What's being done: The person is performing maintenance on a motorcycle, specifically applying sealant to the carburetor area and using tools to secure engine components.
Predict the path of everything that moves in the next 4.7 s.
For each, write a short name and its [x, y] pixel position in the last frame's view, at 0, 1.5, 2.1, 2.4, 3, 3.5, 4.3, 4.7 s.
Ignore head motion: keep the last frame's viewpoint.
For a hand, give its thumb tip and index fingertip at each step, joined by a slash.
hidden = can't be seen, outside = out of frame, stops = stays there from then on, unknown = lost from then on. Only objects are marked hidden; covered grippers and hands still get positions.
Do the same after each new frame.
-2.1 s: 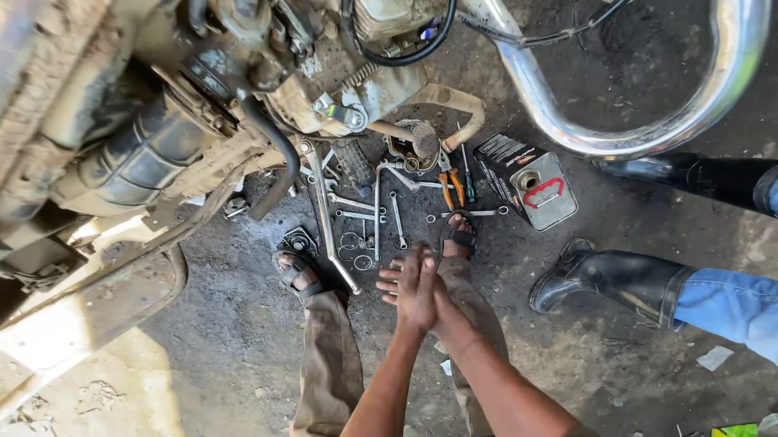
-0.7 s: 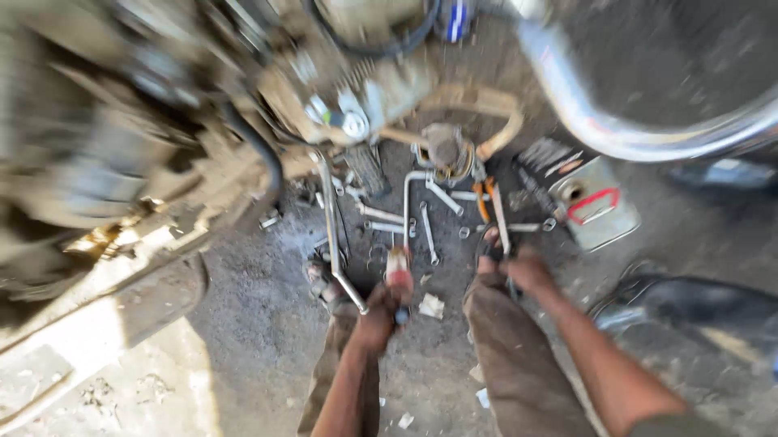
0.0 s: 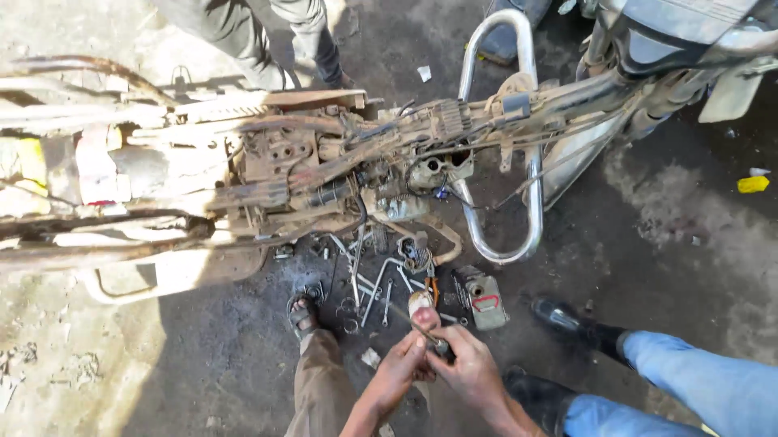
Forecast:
plastic bottle with worn label and black cap: [425, 320] [312, 320] [291, 318] [285, 321] [274, 334] [349, 344] [357, 336] [366, 318]
long screwdriver with green and black handle: [425, 336] outside outside outside outside outside [472, 416] [442, 416]
left hand: [423, 337]/[438, 343] [379, 346]/[356, 346] [377, 369]/[359, 367] [369, 384]/[350, 372] [358, 393]/[347, 380] [444, 418]/[420, 408] [437, 374]/[421, 366] [408, 372]/[406, 354]
right hand: [429, 352]/[428, 333] outside outside outside outside outside outside/[435, 379] [426, 390]/[415, 381]

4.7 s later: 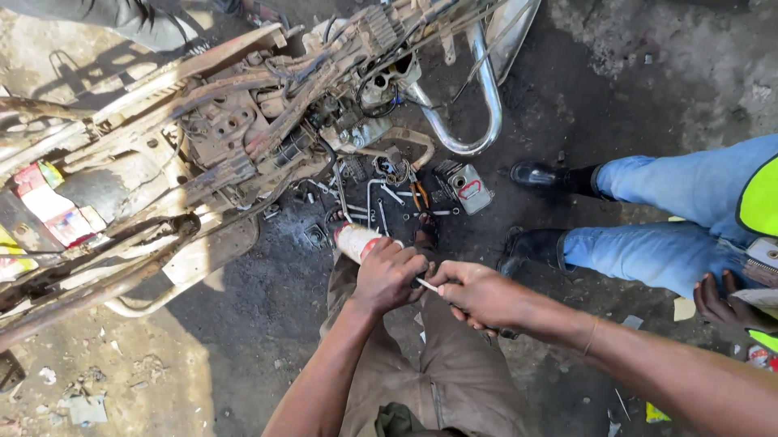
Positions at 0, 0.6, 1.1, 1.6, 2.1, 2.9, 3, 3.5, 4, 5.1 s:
plastic bottle with worn label and black cap: [374, 252] [369, 254] [360, 223] [368, 184] [362, 203] [378, 30] outside outside [347, 11] outside
long screwdriver with green and black handle: [459, 303] [455, 300] [493, 324] [432, 242] [412, 216] [381, 178] stops
thin black rubber fuel hose: [329, 27] [329, 27] [329, 27] [329, 27] [329, 27] [329, 27] [328, 28] [318, 36] [324, 45] [330, 50]
left hand: [423, 281]/[417, 268] [428, 283]/[422, 273] [406, 242]/[399, 242] [405, 204]/[383, 200] [386, 203]/[377, 207] outside [332, 10]/[321, 18] [314, 22]/[322, 29] [322, 25]/[321, 31] [316, 21]/[316, 29]
right hand: [442, 291]/[432, 287] [444, 284]/[432, 284] [473, 314]/[479, 331] [430, 236]/[427, 243] [394, 211]/[392, 213] [364, 55]/[370, 10] [339, 12]/outside [337, 4]/[329, 9] [353, 21]/[335, 31] [356, 29]/[342, 35]

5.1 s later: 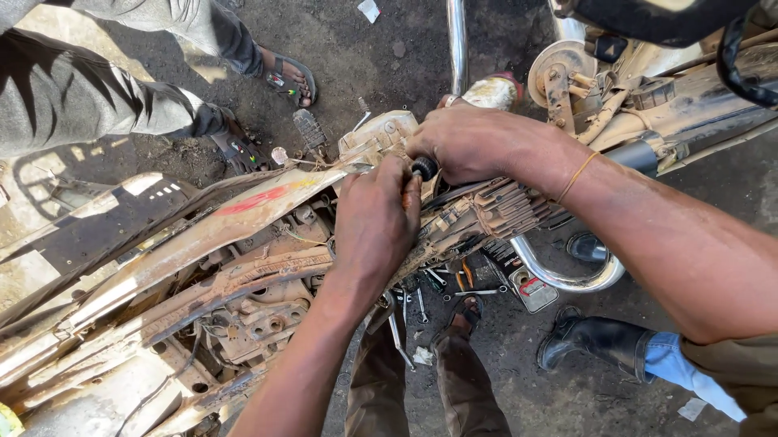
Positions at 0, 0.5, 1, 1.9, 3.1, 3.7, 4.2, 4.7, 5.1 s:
plastic bottle with worn label and black cap: [474, 115] [506, 312] [452, 361] [456, 343] [483, 341] [460, 357] [464, 347] [446, 360] [474, 345]
long screwdriver with green and black handle: [429, 278] [429, 278] [429, 278] [488, 335] outside [548, 433] outside [551, 412] outside
left hand: [412, 182]/[409, 191] [494, 369]/[493, 299] [444, 339]/[459, 340] [465, 338]/[466, 341] [512, 354]/[507, 363] [497, 363]/[492, 348] [495, 365]/[496, 369] [481, 358]/[480, 370] [504, 361]/[498, 367]
right hand: [450, 161]/[428, 168] outside/[532, 429] [471, 360]/[456, 345] [496, 350]/[493, 349] outside/[525, 410] outside/[537, 431] outside [514, 403]/[528, 401] [516, 403]/[530, 434]

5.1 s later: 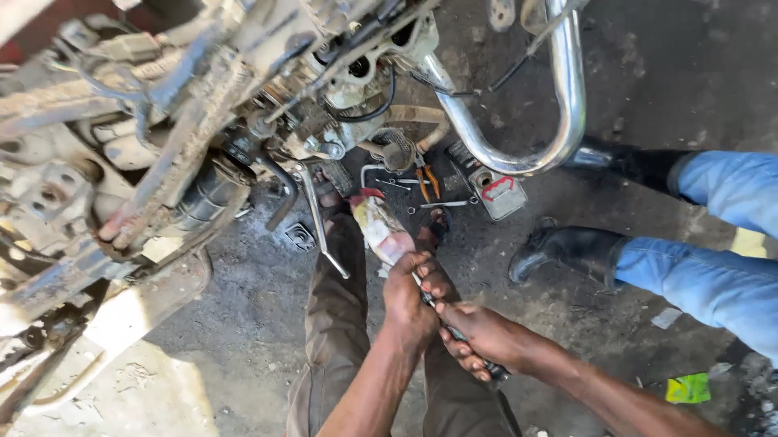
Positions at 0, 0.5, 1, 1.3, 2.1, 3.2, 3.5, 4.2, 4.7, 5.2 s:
plastic bottle with worn label and black cap: [390, 240] [381, 239] [387, 259] [383, 270] [392, 269] [386, 267] [396, 270] [372, 264] [379, 262] [408, 256]
long screwdriver with green and black handle: [459, 336] [462, 346] [501, 306] [488, 299] [450, 371] [478, 368] [499, 395] [460, 369] [451, 361] [480, 331]
left hand: [426, 257]/[418, 264] [411, 247]/[406, 252] [419, 249]/[423, 261] [421, 266]/[419, 270] [425, 289]/[421, 290] [410, 263]/[411, 275] [401, 258]/[409, 273] [408, 260]/[400, 271] [416, 262]/[405, 272] [448, 273]/[442, 276]
right hand: [434, 302]/[446, 334] [452, 319]/[449, 356] [492, 315]/[487, 310] [475, 303]/[469, 296] [427, 337]/[425, 348] [470, 373]/[478, 379] [497, 394]/[480, 395] [455, 371]/[451, 381] [452, 364]/[439, 367] [459, 319]/[459, 327]

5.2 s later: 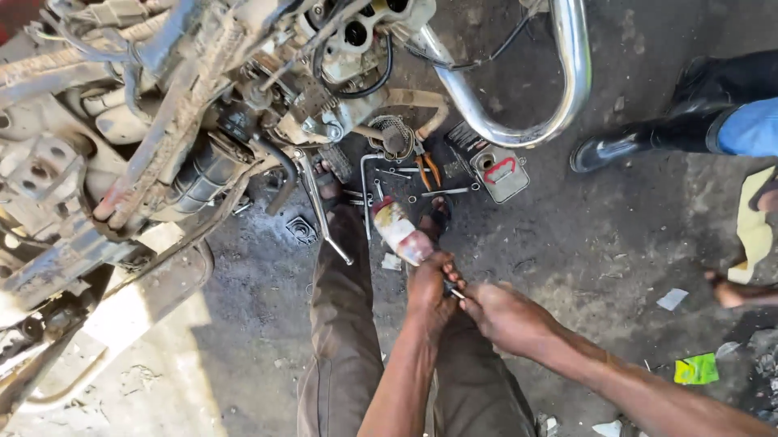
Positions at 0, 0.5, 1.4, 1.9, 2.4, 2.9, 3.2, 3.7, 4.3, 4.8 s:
plastic bottle with worn label and black cap: [410, 242] [402, 248] [357, 220] [350, 215] [352, 254] hidden hidden outside outside outside
long screwdriver with green and black handle: [486, 312] [463, 327] [487, 295] [438, 253] [403, 223] [377, 200] stops
left hand: [450, 257]/[445, 259] [443, 268]/[431, 272] [358, 208]/[380, 219] [368, 208]/[378, 222] [359, 280]/[342, 281] unknown
right hand: [464, 300]/[464, 309] [457, 301]/[464, 359] [474, 292]/[475, 305] [390, 258]/[386, 247] [381, 265]/[354, 230] unknown

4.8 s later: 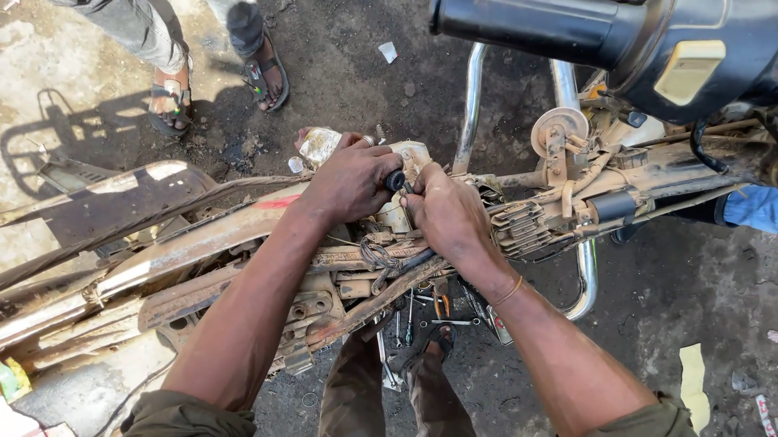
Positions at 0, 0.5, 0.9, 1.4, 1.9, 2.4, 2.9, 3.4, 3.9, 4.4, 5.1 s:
plastic bottle with worn label and black cap: [340, 157] [334, 159] [332, 161] [332, 164] [325, 160] [333, 132] [336, 145] [344, 165] [339, 165] [330, 149] [339, 135]
thin black rubber fuel hose: [407, 200] [406, 210] [406, 214] [412, 213] [419, 217] [419, 219] [422, 216] [410, 209] [410, 203] [421, 213] [420, 211]
left hand: [390, 191]/[386, 180] [391, 195]/[387, 189] [394, 196]/[387, 188] [396, 183]/[393, 180] [398, 174]/[390, 182] [396, 169]/[391, 175] [399, 169]/[396, 170] [408, 195]/[400, 178] [405, 190]/[401, 180] [404, 164]/[398, 167] [406, 163]/[401, 165]
right hand: [406, 199]/[414, 195] [413, 199]/[410, 201] [410, 202]/[410, 207] [413, 190]/[408, 201] [416, 194]/[411, 210] [409, 185]/[410, 186] [406, 192]/[408, 195] [408, 193]/[410, 191] [416, 190]/[410, 194] [416, 189]/[415, 186] [413, 182]/[419, 183]

